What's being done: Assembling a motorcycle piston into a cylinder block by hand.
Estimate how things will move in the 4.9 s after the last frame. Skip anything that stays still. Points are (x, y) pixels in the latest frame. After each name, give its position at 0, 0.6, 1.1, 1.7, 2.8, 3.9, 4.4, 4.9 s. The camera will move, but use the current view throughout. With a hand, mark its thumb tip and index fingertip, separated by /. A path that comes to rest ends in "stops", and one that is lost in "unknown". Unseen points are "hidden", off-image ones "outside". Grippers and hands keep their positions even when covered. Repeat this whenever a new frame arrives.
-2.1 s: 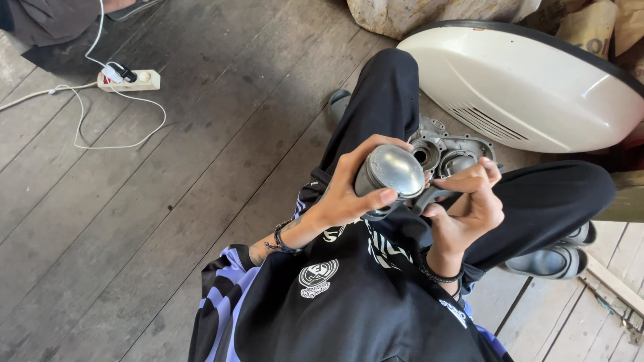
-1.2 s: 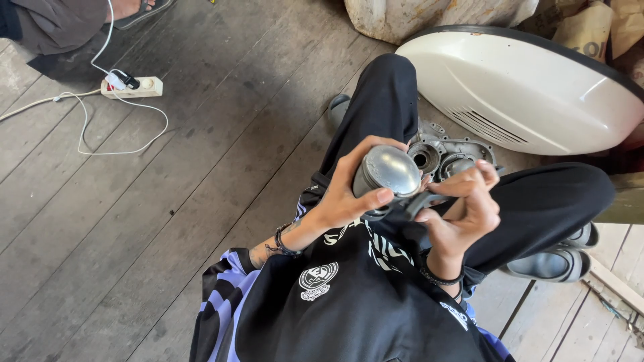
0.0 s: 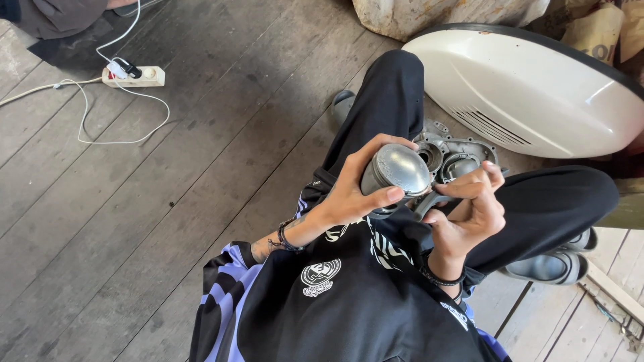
silver metal piston: (394, 179) (394, 179) (393, 170) (448, 125) (496, 108) (500, 73) (543, 53) (592, 81)
dark gray folded sandpaper strip: (431, 201) (427, 206) (423, 198) (477, 149) (527, 132) (564, 77) (597, 74) (593, 118)
left hand: (402, 196)/(414, 149) (402, 195)/(414, 150) (399, 180)/(412, 141) (453, 115)/(470, 97) (495, 90)/(517, 84) (503, 64)/(513, 42) (551, 35)/(553, 13) (585, 65)/(604, 32)
right hand: (416, 221)/(437, 193) (414, 223)/(434, 194) (406, 213)/(428, 189) (467, 164)/(482, 146) (514, 144)/(522, 130) (542, 86)/(551, 68) (568, 84)/(586, 68) (542, 123)/(619, 40)

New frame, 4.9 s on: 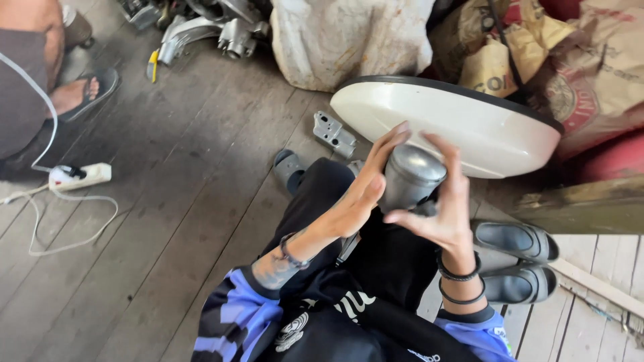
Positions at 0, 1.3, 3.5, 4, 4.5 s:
silver metal piston: (411, 179) (325, 39) (390, 89) (391, 84) (376, 86)
dark gray folded sandpaper strip: (427, 208) (360, 34) hidden (448, 96) (419, 100)
left hand: (382, 181)/(410, 133) (230, 262)/(225, 252) (380, 65)/(392, 86) (378, 48)/(411, 56) (366, 56)/(392, 62)
right hand: (383, 220)/(433, 131) (321, 47)/(310, 13) (497, 74)/(470, 94) (420, 93)/(448, 84) (408, 101)/(420, 112)

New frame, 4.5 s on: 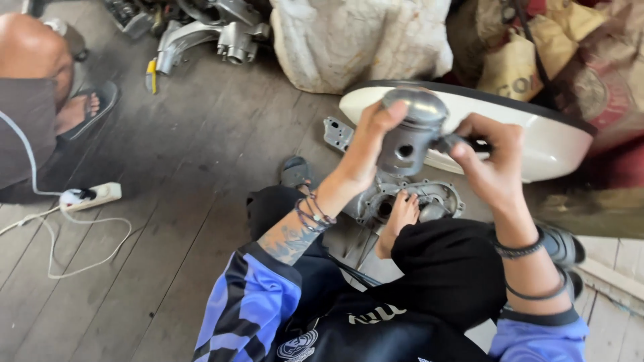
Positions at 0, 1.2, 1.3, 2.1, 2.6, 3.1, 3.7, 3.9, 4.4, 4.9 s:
silver metal piston: (411, 131) (392, 132) (393, 131) (384, 128) (370, 124) (353, 124) (363, 125) (361, 121) (367, 122) (372, 125)
dark gray folded sandpaper strip: (458, 144) (435, 161) (437, 158) (434, 158) (413, 163) (402, 163) (420, 151) (407, 162) (412, 158) (421, 152)
left hand: (402, 105)/(425, 100) (394, 108)/(414, 105) (394, 107)/(411, 106) (381, 96)/(401, 111) (367, 98)/(393, 102) (347, 95)/(379, 100) (359, 97)/(388, 101) (358, 94)/(385, 96) (362, 100)/(390, 98) (368, 98)/(393, 99)
right hand: (448, 150)/(457, 152) (422, 171)/(437, 164) (419, 172)/(434, 164) (412, 169)/(430, 162) (395, 174)/(413, 167) (382, 172)/(399, 163) (400, 164)/(420, 156) (389, 172)/(401, 157) (394, 169)/(409, 159) (399, 164)/(417, 160)

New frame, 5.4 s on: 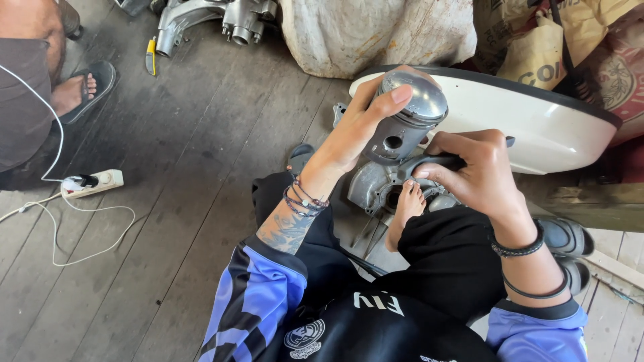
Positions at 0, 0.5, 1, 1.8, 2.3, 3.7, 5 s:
dark gray folded sandpaper strip: (439, 161) (458, 148) (453, 152) (449, 155) (438, 161) (441, 154) (460, 150)
right hand: (416, 172)/(431, 159) (437, 159)/(452, 152) (431, 165)/(445, 154) (428, 168)/(439, 154) (421, 173)/(432, 155) (421, 169)/(438, 156) (431, 169)/(450, 158)

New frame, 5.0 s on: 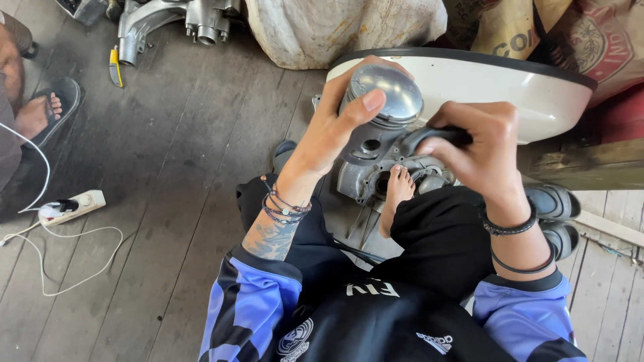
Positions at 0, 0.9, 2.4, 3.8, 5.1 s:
silver metal piston: (379, 115) (371, 109) (370, 109) (465, 121) (438, 124)
dark gray folded sandpaper strip: (439, 135) (418, 148) (422, 143) (532, 156) (487, 169)
left hand: (384, 91)/(405, 84) (374, 85)/(398, 80) (376, 92)/(398, 82) (474, 126)/(476, 80) (490, 125)/(444, 73)
right hand: (411, 158)/(430, 143) (400, 161)/(416, 143) (403, 158)/(422, 140) (518, 163)/(523, 149) (470, 171)/(478, 159)

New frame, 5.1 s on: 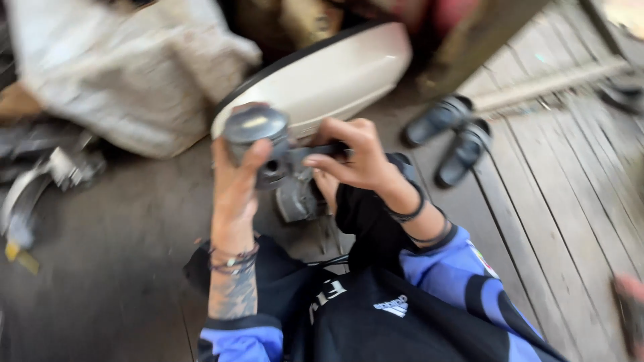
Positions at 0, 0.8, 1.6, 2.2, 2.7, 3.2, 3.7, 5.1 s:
silver metal piston: (260, 146) (172, 180) (175, 176) (181, 165) (194, 159) (204, 162) (208, 162) (282, 276)
dark gray folded sandpaper strip: (318, 153) (273, 169) (271, 171) (265, 176) (273, 175) (282, 170) (284, 168) (321, 251)
left hand: (283, 127)/(241, 104) (175, 185)/(184, 142) (181, 181)/(184, 140) (201, 167)/(186, 135) (223, 165)/(202, 134) (233, 169)/(213, 136) (238, 171)/(218, 135) (290, 273)/(276, 236)
right hand: (305, 164)/(309, 149) (264, 179)/(280, 158) (269, 180)/(288, 164) (262, 184)/(283, 176) (269, 187)/(291, 175) (277, 189)/(302, 171) (280, 184)/(303, 170) (321, 273)/(335, 259)

